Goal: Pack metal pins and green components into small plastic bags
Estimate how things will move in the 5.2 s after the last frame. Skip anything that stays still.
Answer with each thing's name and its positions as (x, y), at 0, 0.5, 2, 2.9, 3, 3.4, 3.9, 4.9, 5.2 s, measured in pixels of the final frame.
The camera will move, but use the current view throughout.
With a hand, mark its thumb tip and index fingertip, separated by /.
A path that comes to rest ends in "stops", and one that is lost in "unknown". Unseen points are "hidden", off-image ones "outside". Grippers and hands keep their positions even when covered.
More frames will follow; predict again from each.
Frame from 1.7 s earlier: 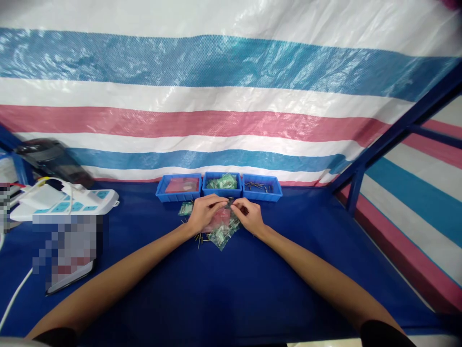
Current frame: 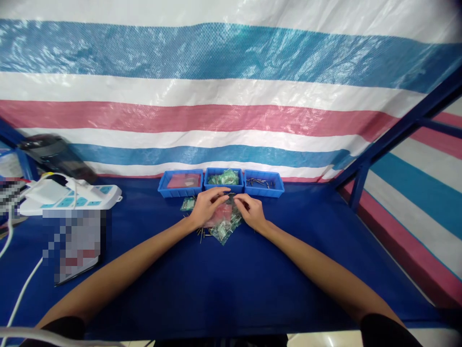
left hand: (227, 197)/(230, 190) (230, 201)/(231, 195) (229, 199)/(231, 192) (225, 194)/(229, 192) (226, 195)/(229, 191) (229, 200)/(231, 201) (230, 200)/(230, 201) (227, 197)/(231, 195) (228, 198)/(231, 194)

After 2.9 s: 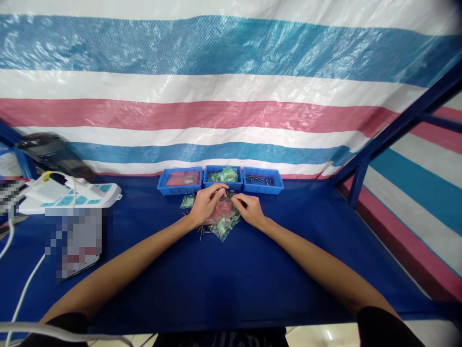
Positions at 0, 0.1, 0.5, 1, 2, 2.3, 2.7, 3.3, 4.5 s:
left hand: (224, 191)/(228, 189) (226, 192)/(228, 188) (229, 197)/(230, 198) (230, 197)/(229, 198) (226, 194)/(231, 192) (227, 195)/(230, 191) (229, 196)/(230, 196) (226, 193)/(230, 185) (205, 178)/(207, 175)
right hand: (234, 199)/(231, 202) (235, 199)/(231, 201) (233, 202)/(231, 200) (236, 198)/(233, 200) (235, 200)/(232, 196) (232, 201)/(231, 200) (234, 200)/(232, 204) (236, 198)/(232, 193) (246, 185)/(244, 185)

